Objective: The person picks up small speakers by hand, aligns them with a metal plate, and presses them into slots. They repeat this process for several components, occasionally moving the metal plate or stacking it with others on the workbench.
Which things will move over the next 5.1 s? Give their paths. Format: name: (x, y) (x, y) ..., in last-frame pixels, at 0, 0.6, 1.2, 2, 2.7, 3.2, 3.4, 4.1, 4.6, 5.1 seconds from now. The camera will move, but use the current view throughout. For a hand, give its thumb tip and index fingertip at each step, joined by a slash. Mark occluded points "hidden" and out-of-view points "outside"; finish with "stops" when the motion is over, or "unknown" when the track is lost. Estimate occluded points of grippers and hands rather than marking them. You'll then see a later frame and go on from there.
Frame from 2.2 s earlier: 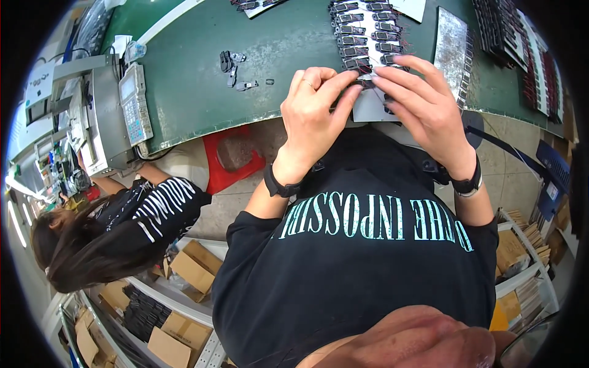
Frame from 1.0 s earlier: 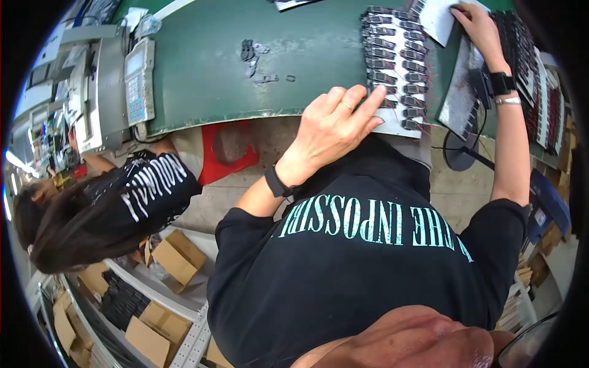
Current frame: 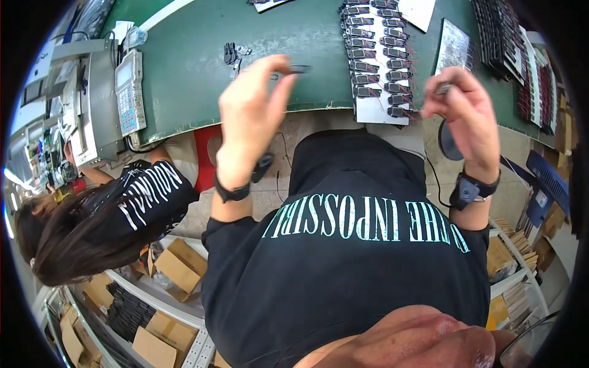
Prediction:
black plastic speaker housing: (294, 70) (375, 74) (376, 78) (379, 87) (375, 92) (381, 95) (381, 88) (392, 94) (381, 97) (380, 105)
small black wired speaker: (443, 89) (400, 73) (386, 77) (386, 87) (382, 94) (391, 94) (392, 88) (399, 96) (387, 99) (384, 106)
left hand: (291, 81)/(287, 72) (381, 88)/(381, 61) (383, 87)/(382, 63) (390, 93)/(385, 77) (371, 101)/(369, 76) (376, 102)/(376, 89) (376, 101)/(377, 89) (382, 102)/(381, 88) (372, 100)/(373, 89) (372, 115)/(370, 106)
right hand: (450, 93)/(433, 78) (409, 77)/(403, 65) (398, 79)/(394, 71) (395, 86)/(390, 72) (395, 93)/(386, 65) (398, 98)/(397, 76) (401, 99)/(401, 81) (410, 96)/(408, 87) (397, 100)/(391, 94) (391, 114)/(388, 101)

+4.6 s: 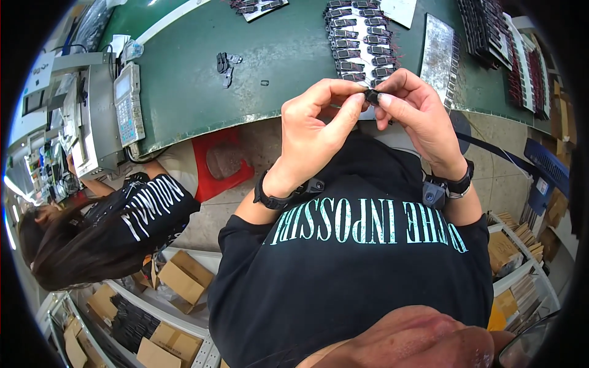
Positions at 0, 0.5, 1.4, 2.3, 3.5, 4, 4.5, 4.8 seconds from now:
black plastic speaker housing: (368, 96) (367, 103) (354, 115) (357, 103) hidden (357, 109) stops
small black wired speaker: (372, 96) (370, 103) (358, 113) (360, 102) hidden (361, 109) stops
black plastic speaker housing: (228, 78) (228, 78) (228, 78) (228, 78) (228, 78) (215, 93) (233, 87) (233, 73)
small black wired speaker: hidden hidden hidden hidden hidden outside hidden (445, 7)
left hand: (358, 99)/(359, 88) (359, 114)/(357, 105) (341, 113)/(341, 124) (347, 103)/(338, 118) (264, 105)/(267, 114) (210, 101)/(201, 99) (229, 95)/(215, 89) (230, 79)/(217, 70)
right hand: (383, 97)/(377, 92) (379, 112)/(375, 99) (375, 126)/(366, 107) (444, 61)/(440, 48) outside outside unknown

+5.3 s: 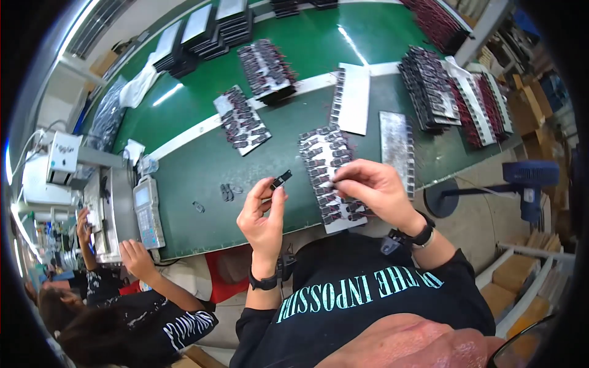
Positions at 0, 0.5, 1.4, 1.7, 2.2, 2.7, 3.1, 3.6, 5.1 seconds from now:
metal plate filled with assembled speakers: (332, 178) (332, 178) (332, 178) (332, 178) (332, 178) (332, 178) (332, 178) (329, 180) (280, 110)
black plastic speaker housing: (281, 179) (314, 183) (321, 196) (323, 202) (327, 234) (326, 229) hidden hidden hidden
small black wired speaker: (333, 184) (318, 183) (316, 202) (318, 209) (324, 238) (326, 233) hidden hidden hidden
left hand: (275, 191)/(266, 180) (304, 198)/(299, 184) (310, 210)/(310, 196) (311, 213)/(312, 202) (317, 239)/(313, 236) (317, 237)/(309, 233) (309, 226)/(291, 200) (305, 220)/(298, 197) (266, 127)/(274, 123)
right hand: (341, 183)/(334, 178) (325, 188)/(320, 178) (321, 202)/(316, 192) (320, 208)/(312, 195) (361, 213)/(353, 201) (366, 227)/(365, 223) (370, 228)/(357, 220) (355, 219)/(343, 216) (372, 218)/(361, 195)

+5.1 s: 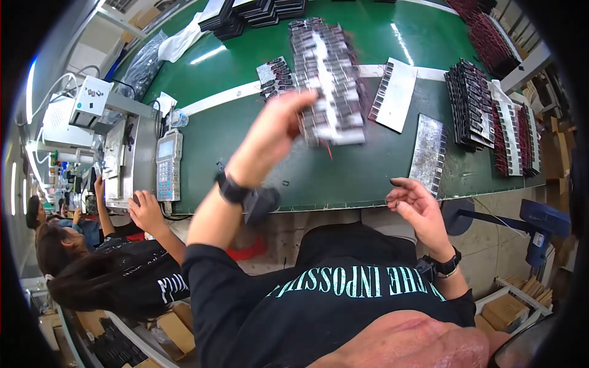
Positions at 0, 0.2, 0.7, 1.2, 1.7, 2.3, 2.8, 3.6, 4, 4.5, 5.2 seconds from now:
metal plate filled with assembled speakers: (328, 83) (310, 32) (318, 29) (316, 33) (331, 47) stops
bright metal plate with one row of speakers: (394, 95) (394, 95) (394, 95) (394, 95) (394, 88) (379, 119) (359, 169) (349, 184) (353, 186) (354, 179) (354, 179)
black plastic speaker housing: (264, 159) (264, 159) (264, 159) (264, 159) (264, 159) (264, 159) (264, 159) (264, 159) (264, 159) (256, 159) (313, 146)
small black wired speaker: hidden hidden hidden hidden hidden hidden hidden (346, 143) (345, 143) (343, 141) (358, 138)
left hand: (313, 93)/(321, 92) (299, 29)/(303, 34) (311, 24)/(308, 28) (313, 29)/(302, 43) (406, 117)/(404, 98) (395, 167)/(393, 136) (344, 223)/(353, 207) (327, 159)/(330, 147) (339, 193)/(338, 173) (251, 174)/(253, 166) (303, 152)/(306, 142)
right hand: (397, 207)/(391, 183) (419, 202)/(413, 182) (434, 195)/(428, 179) (435, 194)/(433, 177) (430, 194)/(436, 172) (425, 195)/(427, 169) (380, 148)/(374, 124) (381, 226)/(379, 214) (358, 146)/(355, 137) (350, 139)/(350, 134) (364, 137)/(358, 135)

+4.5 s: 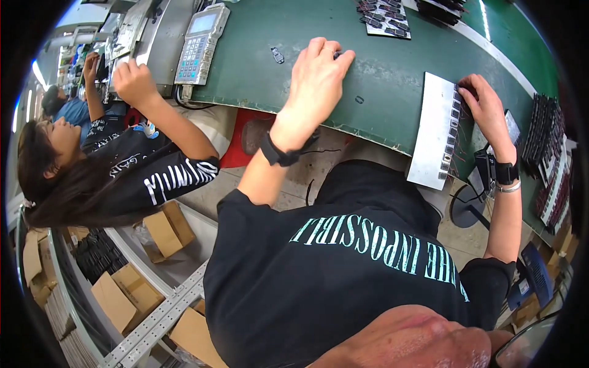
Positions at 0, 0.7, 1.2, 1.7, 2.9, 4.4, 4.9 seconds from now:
black plastic speaker housing: (337, 55) (417, 73) (445, 103) (446, 107) (448, 111) (440, 74) (440, 74)
small black wired speaker: (457, 88) (486, 99) (458, 106) (457, 108) (455, 112) (444, 76) (444, 76)
small black wired speaker: (462, 93) (462, 93) (462, 93) (462, 93) (462, 93) (507, 126) (494, 123)
left hand: (342, 67)/(349, 59) (428, 74)/(434, 66) (456, 100)/(459, 95) (456, 102)/(458, 102) (456, 110)/(455, 107) (337, 54)/(330, 46) (344, 44)/(339, 40)
right hand: (463, 90)/(465, 86) (492, 102)/(484, 94) (470, 112)/(469, 105) (469, 117)/(470, 109) (468, 117)/(471, 106) (506, 131)/(502, 118) (505, 126)/(501, 120)

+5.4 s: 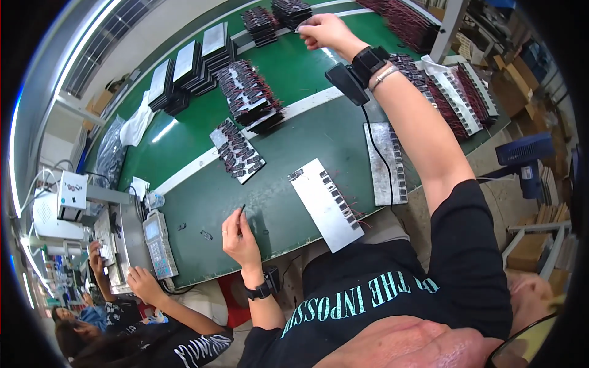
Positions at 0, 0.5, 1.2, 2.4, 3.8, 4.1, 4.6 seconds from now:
black plastic speaker housing: (242, 210) (285, 198) (310, 213) (314, 215) (318, 221) (306, 182) (304, 178)
small black wired speaker: (298, 30) (324, 188) (316, 210) (318, 213) (321, 220) (306, 181) (304, 177)
left hand: (239, 216)/(238, 211) (282, 207)/(276, 195) (315, 221)/(310, 207) (317, 219)/(315, 205) (318, 225)/(316, 219) (294, 222)/(290, 212) (267, 233)/(267, 226)
right hand: (296, 37)/(298, 40) (329, 187)/(321, 185) (325, 208)/(320, 203) (325, 211)/(321, 205) (325, 220)/(316, 208) (311, 178)/(309, 174) (309, 173)/(305, 169)

